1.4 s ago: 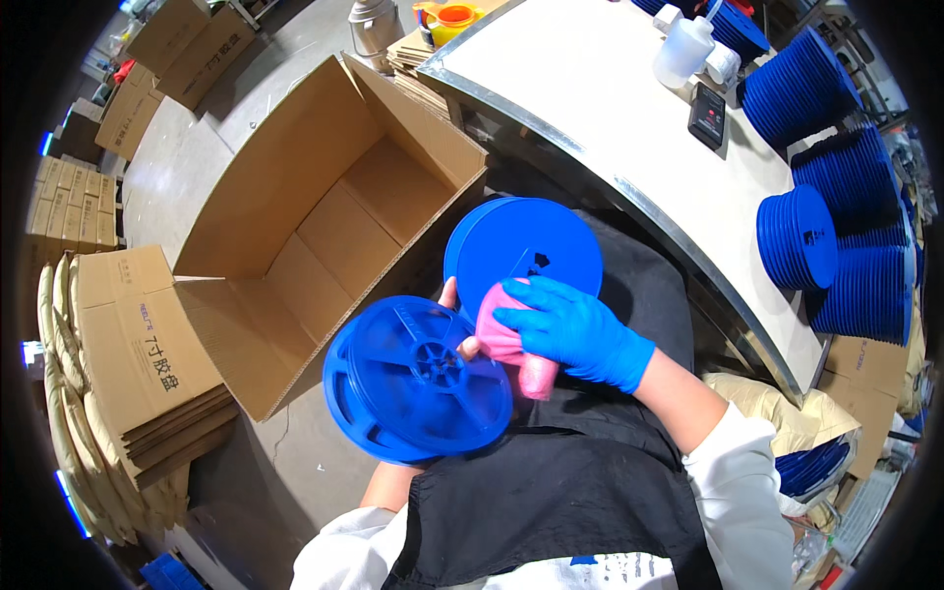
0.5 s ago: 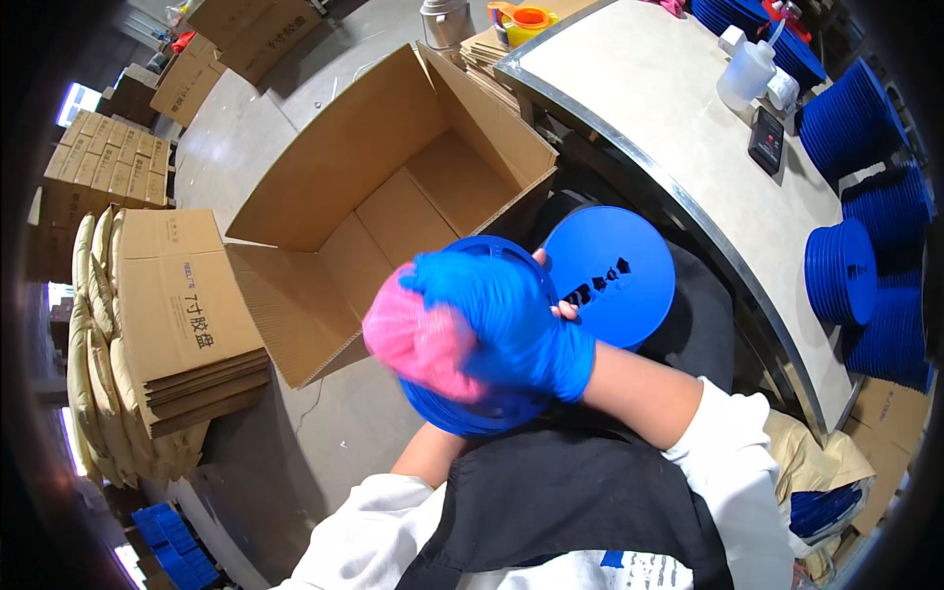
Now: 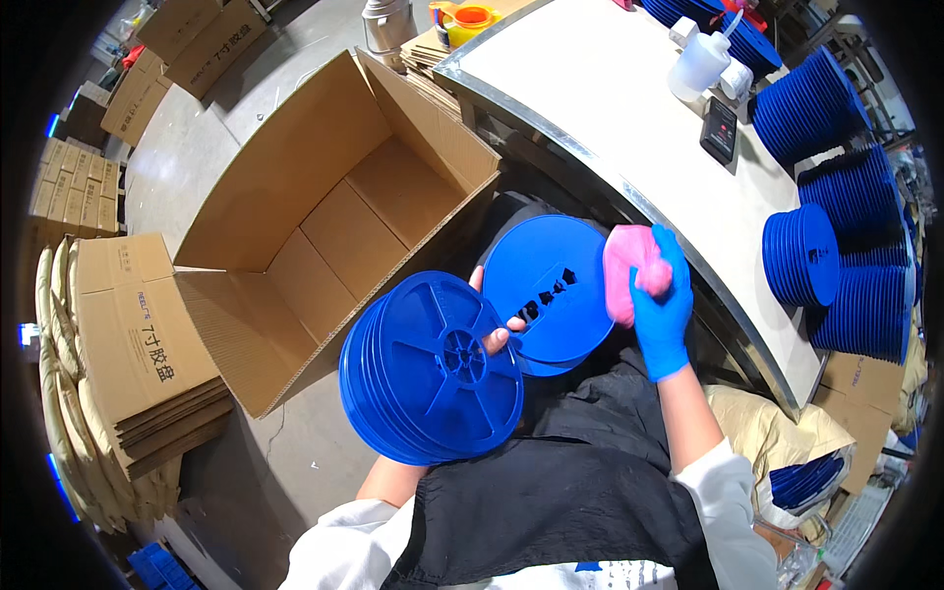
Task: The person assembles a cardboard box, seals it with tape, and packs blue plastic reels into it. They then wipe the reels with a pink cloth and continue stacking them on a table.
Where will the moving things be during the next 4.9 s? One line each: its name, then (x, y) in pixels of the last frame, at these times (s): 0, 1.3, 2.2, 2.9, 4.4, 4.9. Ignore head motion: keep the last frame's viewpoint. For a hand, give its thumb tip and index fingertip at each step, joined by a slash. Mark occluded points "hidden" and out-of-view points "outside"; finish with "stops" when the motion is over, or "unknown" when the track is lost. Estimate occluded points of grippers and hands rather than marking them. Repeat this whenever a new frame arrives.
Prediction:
pink wiping cloth: (631, 271) (788, 414) (640, 278) (497, 299) (509, 317) (521, 327)
stack of blue plastic reels: (447, 354) (476, 312) (453, 363) (443, 362) (435, 335) (440, 348)
single blue plastic reel: (549, 289) (792, 356) hidden hidden hidden hidden
left hand: (499, 331)/(467, 271) (547, 302)/(522, 250) (516, 334)/(500, 301) (487, 341)/(484, 306) (474, 340)/(473, 306) (470, 333)/(472, 298)
right hand: (626, 278)/(645, 243) (804, 415)/(807, 404) (652, 285)/(671, 252) (514, 306)/(503, 276) (523, 327)/(527, 284) (543, 333)/(542, 297)

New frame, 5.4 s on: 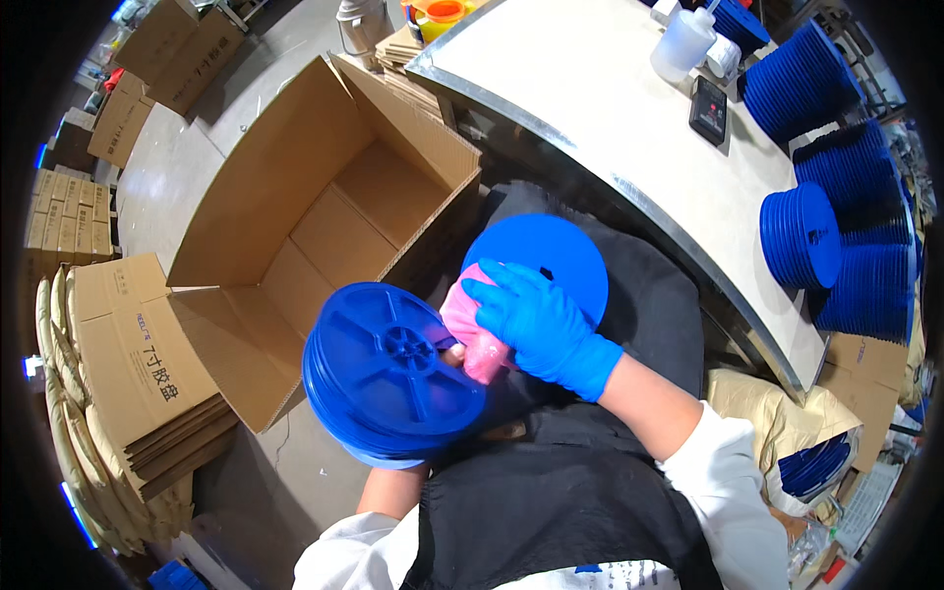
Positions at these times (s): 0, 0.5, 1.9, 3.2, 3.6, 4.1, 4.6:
pink wiping cloth: (475, 320) (608, 248) (609, 229) (581, 246) (575, 244) (543, 307) (557, 246)
stack of blue plastic reels: (409, 361) (435, 351) (439, 321) (418, 351) (420, 360) (409, 351) (432, 309)
left hand: (438, 360)/(439, 324) (465, 309)/(467, 274) (451, 309)/(457, 273) (436, 336)/(448, 299) (428, 338)/(439, 301) (427, 333)/(440, 294) (446, 298)/(459, 260)
right hand: (496, 327)/(468, 300) (614, 235)/(615, 222) (613, 210)/(623, 205) (584, 244)/(596, 213) (579, 241)/(589, 206) (559, 301)/(545, 278) (541, 250)/(523, 228)

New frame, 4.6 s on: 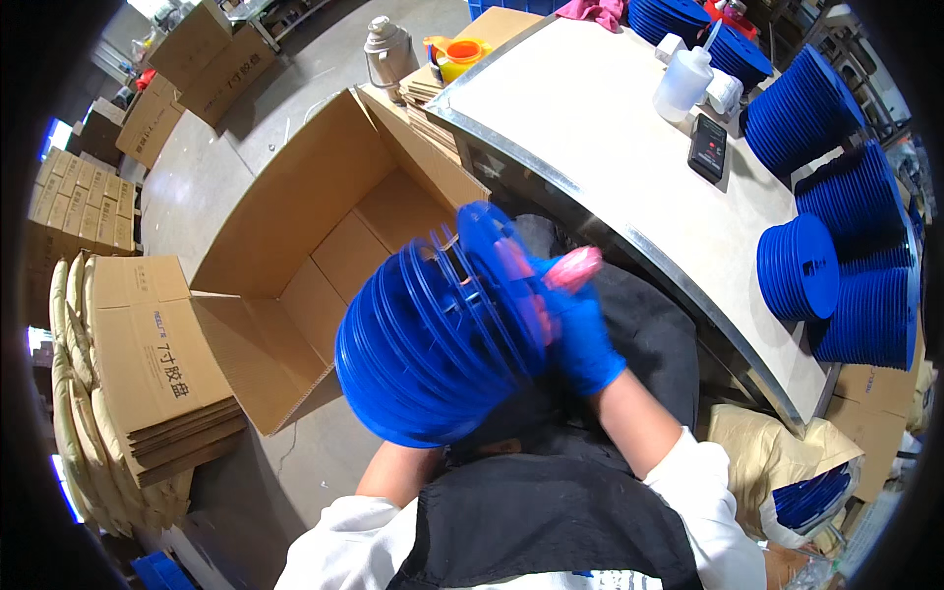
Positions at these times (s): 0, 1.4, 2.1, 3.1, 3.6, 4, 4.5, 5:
pink wiping cloth: (558, 280) (768, 373) (805, 331) (719, 358) (596, 362) (603, 332) (500, 358) (487, 376)
stack of blue plastic reels: (440, 332) (496, 114) (542, 108) stops
stack of blue plastic reels: (799, 267) (799, 267) (799, 267) (705, 274) (524, 304) (524, 296) (521, 300) (529, 304)
left hand: (452, 322)/(467, 289) (470, 100)/(461, 90) (617, 139)/(626, 99) (699, 312)/(660, 239) (470, 332)/(439, 289) (486, 353)/(458, 292) (474, 352)/(449, 309) (456, 349)/(466, 313)
right hand: (542, 283)/(527, 262) (781, 354)/(781, 327) (808, 333)/(807, 320) (723, 346)/(737, 327) (632, 346)/(606, 330) (653, 320)/(619, 285) (527, 346)/(518, 314) (508, 373)/(495, 352)

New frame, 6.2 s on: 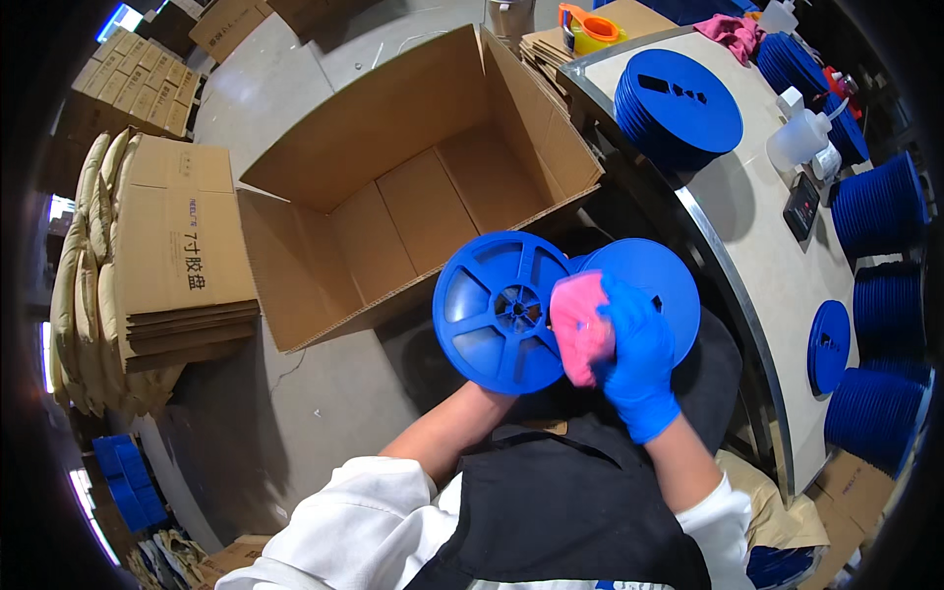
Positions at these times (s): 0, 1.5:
pink wiping cloth: (580, 324) (685, 306)
left hand: (581, 322)/(585, 298) (570, 317)/(562, 260)
right hand: (585, 335)/(598, 296) (702, 295)/(694, 292)

